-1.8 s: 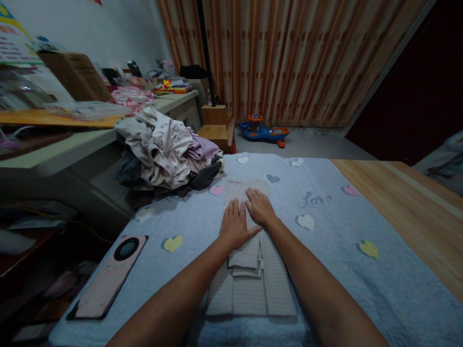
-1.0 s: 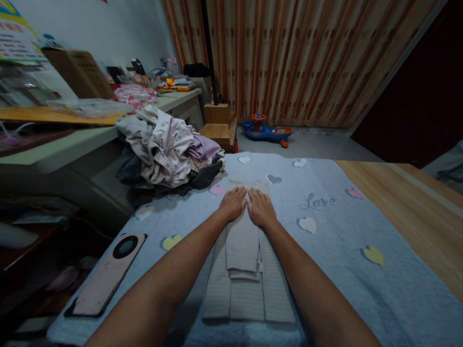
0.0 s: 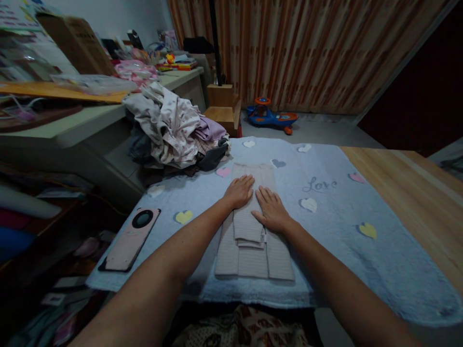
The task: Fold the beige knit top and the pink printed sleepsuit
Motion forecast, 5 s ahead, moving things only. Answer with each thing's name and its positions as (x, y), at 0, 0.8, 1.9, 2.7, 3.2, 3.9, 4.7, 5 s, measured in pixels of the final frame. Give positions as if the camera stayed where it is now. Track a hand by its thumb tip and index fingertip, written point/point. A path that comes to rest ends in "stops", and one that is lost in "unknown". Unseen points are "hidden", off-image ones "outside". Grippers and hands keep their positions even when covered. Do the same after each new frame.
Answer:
left hand: (252, 191)/(255, 180) (250, 216)/(255, 201) (258, 230)/(254, 209) (257, 231)/(255, 212) (257, 230)/(256, 212) (257, 231)/(256, 213) (256, 248)/(258, 236) (257, 248)/(257, 237)
right hand: (252, 212)/(256, 192) (254, 225)/(257, 203) (263, 224)/(256, 212) (274, 253)/(265, 256) (270, 256)/(264, 232) (275, 252)/(261, 244) (275, 248)/(268, 249) (275, 248)/(269, 248)

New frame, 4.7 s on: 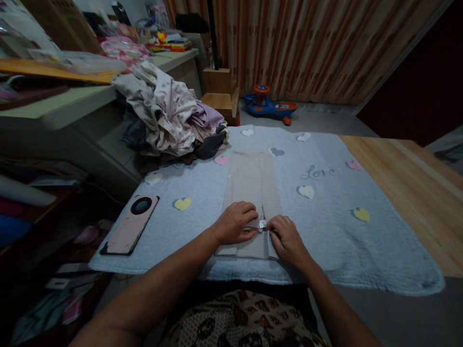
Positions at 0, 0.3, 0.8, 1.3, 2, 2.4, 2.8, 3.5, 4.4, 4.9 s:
left hand: (255, 232)/(257, 221) (256, 231)/(256, 221) (249, 226)/(256, 218) (254, 219)/(255, 218) (254, 228)/(255, 219) (250, 213)/(253, 215) (250, 210)/(253, 212) (257, 224)/(262, 222) (256, 229)/(266, 225) (255, 227)/(267, 223)
right hand: (273, 232)/(267, 233) (273, 232)/(267, 232) (273, 232)/(267, 232) (274, 230)/(268, 231) (275, 229)/(270, 230) (272, 228)/(266, 230) (267, 233)/(259, 219) (270, 234)/(257, 223) (253, 195)/(250, 181) (250, 183)/(252, 169)

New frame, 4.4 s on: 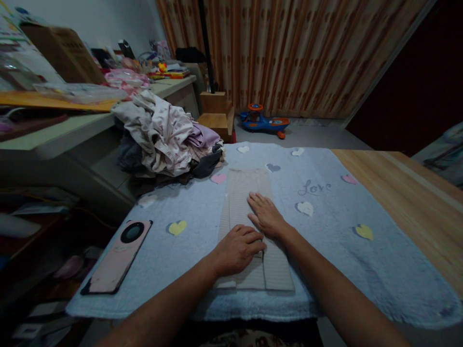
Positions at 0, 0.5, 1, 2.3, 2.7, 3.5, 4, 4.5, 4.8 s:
left hand: (256, 253)/(266, 249) (255, 252)/(266, 247) (239, 204)/(246, 194) (248, 184)/(242, 175) (249, 183)/(246, 175) (260, 181)/(264, 178) (262, 179)/(265, 173) (252, 189)/(253, 181) (253, 189)/(254, 180)
right hand: (251, 214)/(247, 200) (247, 201)/(249, 187) (249, 201)/(253, 185) unknown

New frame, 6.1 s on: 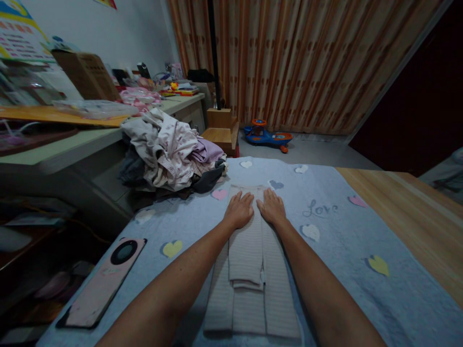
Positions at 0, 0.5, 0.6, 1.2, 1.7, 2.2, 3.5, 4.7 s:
left hand: (251, 208)/(254, 196) (250, 206)/(252, 196) (250, 206)/(252, 196) (253, 202)/(249, 193) (246, 198)/(241, 189) (246, 199)/(248, 191) (250, 209)/(252, 208) (254, 218)/(255, 204)
right hand: (259, 201)/(265, 191) (257, 214)/(258, 201) (256, 216)/(257, 203) (256, 218)/(256, 204) (256, 217)/(257, 204) (256, 218)/(257, 205) (258, 223)/(258, 205) (258, 223)/(259, 206)

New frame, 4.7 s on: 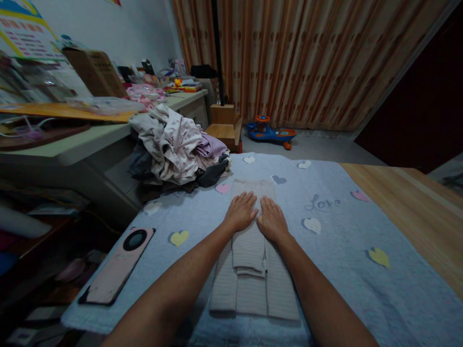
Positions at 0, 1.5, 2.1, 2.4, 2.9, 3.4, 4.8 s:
right hand: (261, 215)/(262, 200) (263, 218)/(264, 202) (264, 218)/(264, 203) (264, 218)/(264, 204) (264, 218)/(264, 203) (264, 218)/(264, 203) (256, 242)/(258, 220)

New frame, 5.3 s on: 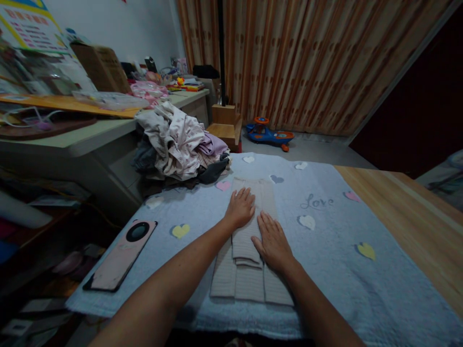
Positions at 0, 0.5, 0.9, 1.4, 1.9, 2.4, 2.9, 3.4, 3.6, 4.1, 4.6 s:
left hand: (254, 207)/(255, 198) (247, 229)/(254, 219) (249, 233)/(254, 226) (251, 247)/(254, 229) (250, 249)/(253, 229) (251, 251)/(255, 231) (252, 256)/(255, 231) (252, 259)/(255, 232) (252, 259)/(255, 232) (252, 257)/(255, 235) (252, 267)/(255, 244)
right hand: (254, 237)/(257, 218) (255, 238)/(257, 218) (255, 237)/(257, 218) (258, 238)/(258, 219) (254, 247)/(258, 222) (256, 248)/(259, 223) (257, 248)/(259, 224) (259, 260)/(263, 232) (257, 259)/(261, 234) (259, 267)/(262, 239) (258, 268)/(262, 240)

